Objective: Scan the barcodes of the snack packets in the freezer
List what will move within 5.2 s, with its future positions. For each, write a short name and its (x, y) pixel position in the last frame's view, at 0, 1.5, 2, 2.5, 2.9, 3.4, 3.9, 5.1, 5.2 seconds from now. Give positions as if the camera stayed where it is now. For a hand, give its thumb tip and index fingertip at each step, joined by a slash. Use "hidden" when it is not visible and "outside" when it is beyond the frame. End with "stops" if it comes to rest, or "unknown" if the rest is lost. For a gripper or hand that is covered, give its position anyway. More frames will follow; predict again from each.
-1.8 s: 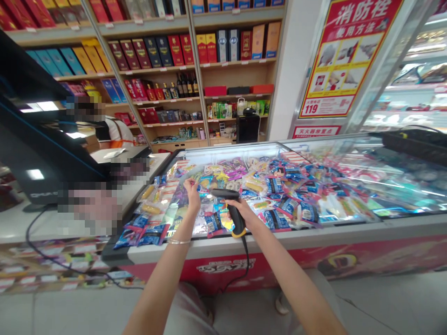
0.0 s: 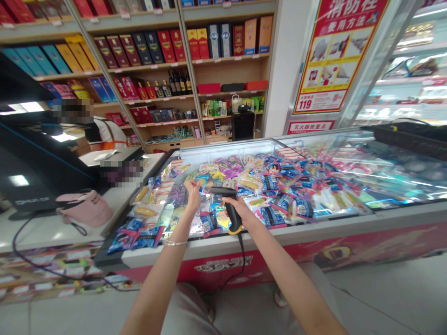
black and yellow barcode scanner: (231, 206) (318, 188) (323, 190) (328, 193) (251, 199) (234, 208) (228, 192) stops
clear packet with yellow snack: (196, 181) (251, 161) (259, 164) (259, 163) hidden hidden hidden hidden hidden
small blue snack packet: hidden hidden hidden hidden hidden hidden (191, 173) (200, 176) (201, 174)
left hand: (197, 184)/(195, 184) (254, 162)/(254, 157) (269, 170)/(268, 166) (260, 164)/(257, 160) (207, 187)/(205, 183) (219, 208)/(214, 211) (195, 171)/(194, 177) (205, 177)/(202, 175) (205, 177)/(202, 175)
right hand: (223, 199)/(222, 200) (313, 178)/(307, 179) unknown

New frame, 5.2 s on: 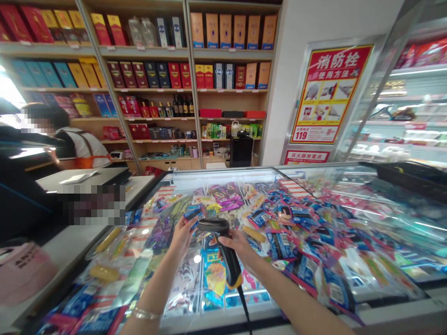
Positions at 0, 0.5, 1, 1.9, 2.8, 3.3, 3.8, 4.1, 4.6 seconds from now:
right hand: (219, 237)/(215, 238) (221, 237)/(221, 235) (219, 239)/(220, 236) (219, 239)/(220, 236) (219, 240)/(220, 247) (219, 240)/(219, 249) (219, 240)/(219, 249) (219, 240)/(219, 249) (216, 248)/(221, 250)

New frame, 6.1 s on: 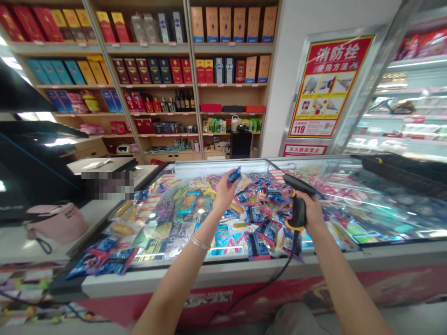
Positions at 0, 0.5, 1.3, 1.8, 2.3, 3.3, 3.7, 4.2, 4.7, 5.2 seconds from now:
black and yellow barcode scanner: (298, 199) (311, 217) (221, 202) (209, 213) (211, 213) (210, 214) (210, 214) (210, 215) stops
small blue snack packet: (235, 175) (265, 195) hidden hidden hidden hidden hidden hidden hidden hidden
left hand: (236, 183)/(235, 171) (276, 210)/(273, 194) (194, 177)/(194, 170) (197, 186)/(198, 183) unknown
right hand: (295, 191)/(292, 192) (309, 209)/(303, 210) (219, 192)/(218, 197) (207, 204)/(204, 211) (208, 204)/(206, 209) (205, 207)/(204, 211) (206, 207)/(204, 212) (206, 208)/(204, 213) (200, 208)/(200, 212) (201, 209)/(200, 215)

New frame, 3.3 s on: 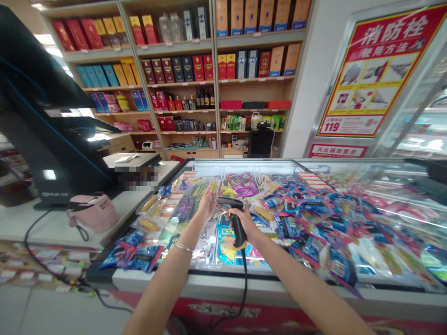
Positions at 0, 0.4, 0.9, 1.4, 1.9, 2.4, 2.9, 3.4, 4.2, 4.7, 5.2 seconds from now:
left hand: (214, 189)/(212, 182) (216, 191)/(215, 182) (213, 188)/(216, 184) (214, 189)/(212, 183) (215, 189)/(212, 181) (215, 189)/(212, 181) (217, 192)/(212, 182) (216, 189)/(213, 183) (219, 194)/(217, 184) (222, 201)/(220, 184) (223, 200)/(222, 185)

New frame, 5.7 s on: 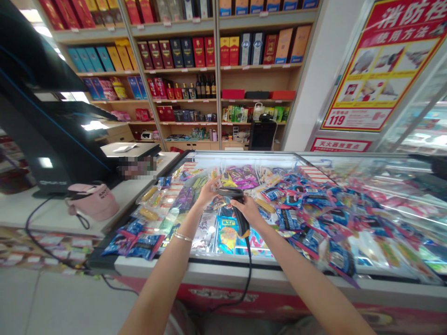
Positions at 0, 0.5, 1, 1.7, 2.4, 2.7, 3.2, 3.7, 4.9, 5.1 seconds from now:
black and yellow barcode scanner: (237, 207) (240, 208) (240, 208) (241, 205) (239, 208) (238, 209) (236, 209) (277, 199) (367, 226) (387, 232)
clear packet with yellow snack: (214, 179) (215, 181) (216, 180) (212, 179) (209, 180) (210, 180) (211, 181) (222, 180) (279, 184) hidden
left hand: (223, 192)/(222, 176) (221, 194)/(221, 176) (222, 192)/(223, 178) (216, 182)/(214, 173) (219, 184)/(217, 180) (219, 185)/(218, 182) (219, 186)/(218, 183) (228, 185)/(227, 180) (283, 192)/(282, 183) (253, 177)/(251, 169)
right hand: (230, 200)/(231, 203) (232, 201)/(232, 202) (232, 202)/(233, 204) (235, 196)/(235, 200) (231, 201)/(231, 205) (231, 204)/(232, 206) (230, 206)/(232, 208) (270, 191)/(269, 194) unknown

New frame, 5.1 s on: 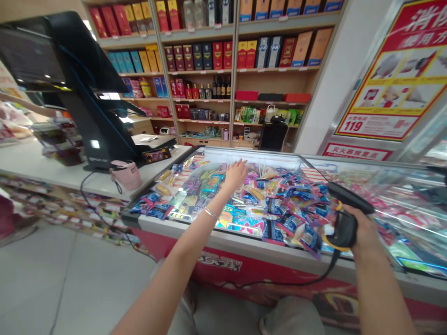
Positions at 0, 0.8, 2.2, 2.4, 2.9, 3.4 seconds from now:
black and yellow barcode scanner: (346, 216) (207, 204) (231, 192) stops
left hand: (249, 168)/(248, 162) (176, 198)/(174, 184) unknown
right hand: (341, 206)/(336, 205) (201, 196)/(202, 198) (228, 183)/(227, 188) (228, 185)/(227, 188) (228, 185)/(227, 191) (227, 186)/(226, 191)

